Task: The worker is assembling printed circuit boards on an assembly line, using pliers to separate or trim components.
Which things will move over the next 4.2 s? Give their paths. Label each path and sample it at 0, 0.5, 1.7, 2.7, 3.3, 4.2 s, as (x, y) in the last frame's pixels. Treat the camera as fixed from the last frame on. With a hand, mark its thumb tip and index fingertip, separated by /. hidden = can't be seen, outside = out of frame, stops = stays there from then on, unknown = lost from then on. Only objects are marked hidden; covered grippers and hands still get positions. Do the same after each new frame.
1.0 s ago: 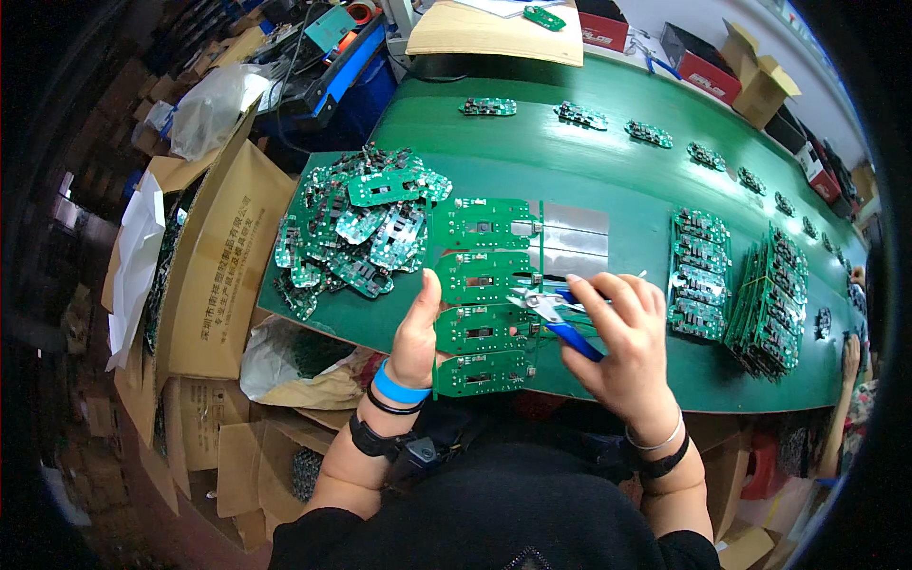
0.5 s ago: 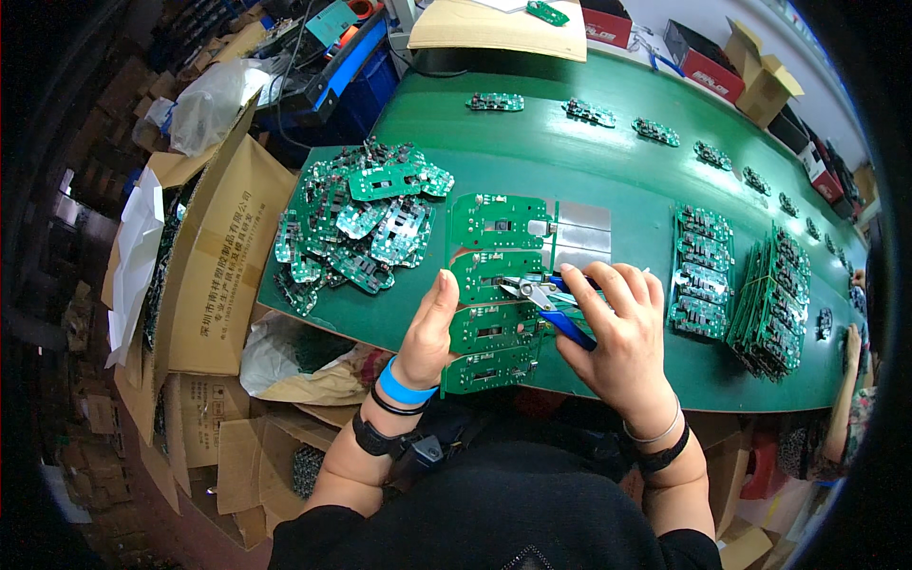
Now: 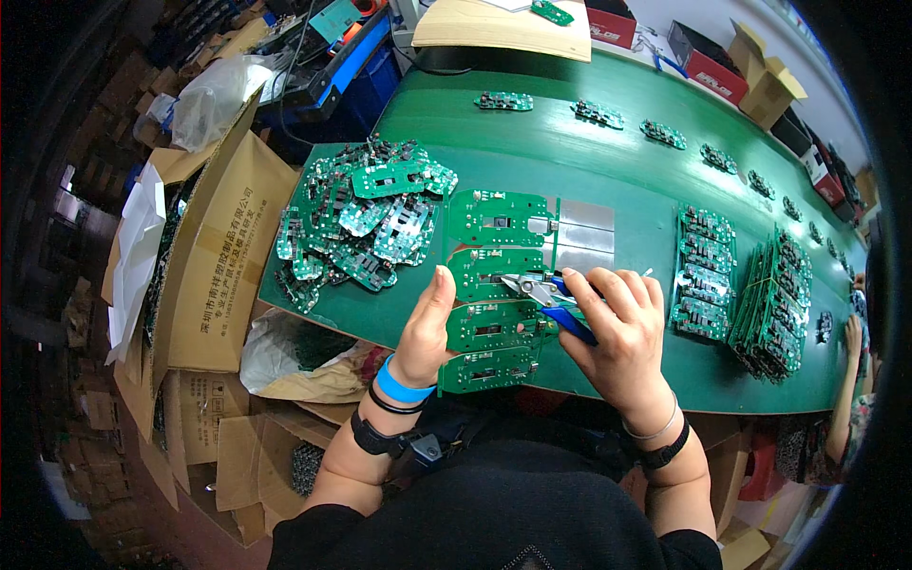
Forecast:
green four-board PCB panel: (496, 292) (465, 305) (479, 270) (479, 272) (464, 300) (472, 256)
blue-handled cutting pliers: (551, 298) (566, 297) (532, 324) (530, 320) (567, 292) (530, 352)
left hand: (435, 263)/(500, 258) (406, 263)/(477, 244) (414, 238)/(487, 226) (421, 238)/(485, 229) (405, 258)/(478, 242) (404, 218)/(481, 212)
right hand: (576, 329)/(572, 274) (579, 327)/(587, 276) (557, 354)/(556, 291) (559, 348)/(553, 294) (581, 320)/(590, 270) (561, 377)/(553, 318)

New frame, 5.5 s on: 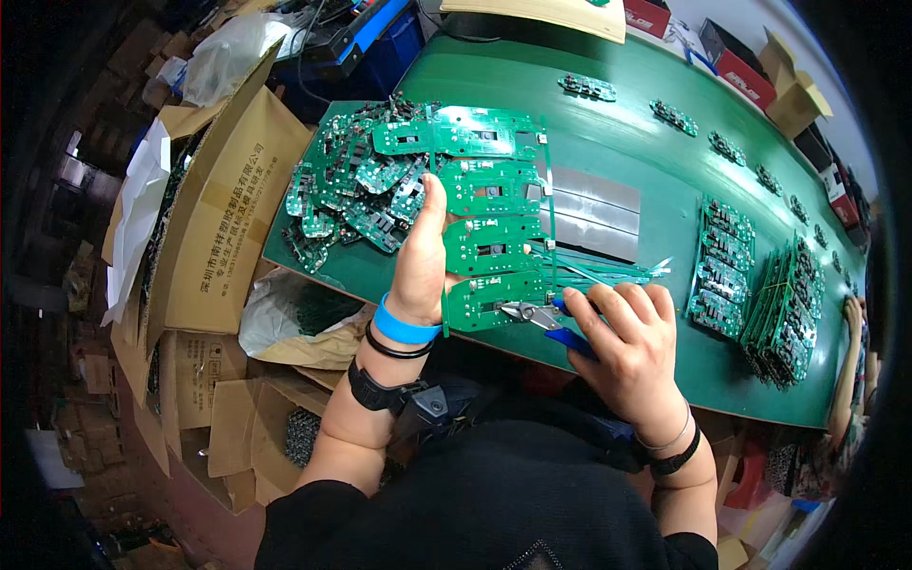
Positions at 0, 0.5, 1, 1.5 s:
green four-board PCB panel: (492, 219) (491, 270) (489, 272) (529, 304)
blue-handled cutting pliers: (551, 321) (603, 281) (609, 317) (638, 334)
left hand: (426, 173)/(507, 178) (430, 221)/(508, 209) (432, 224)/(508, 212) (476, 239)/(557, 251)
right hand: (581, 351)/(574, 295) (610, 315)/(622, 263) (613, 344)/(632, 292) (599, 318)/(613, 282)

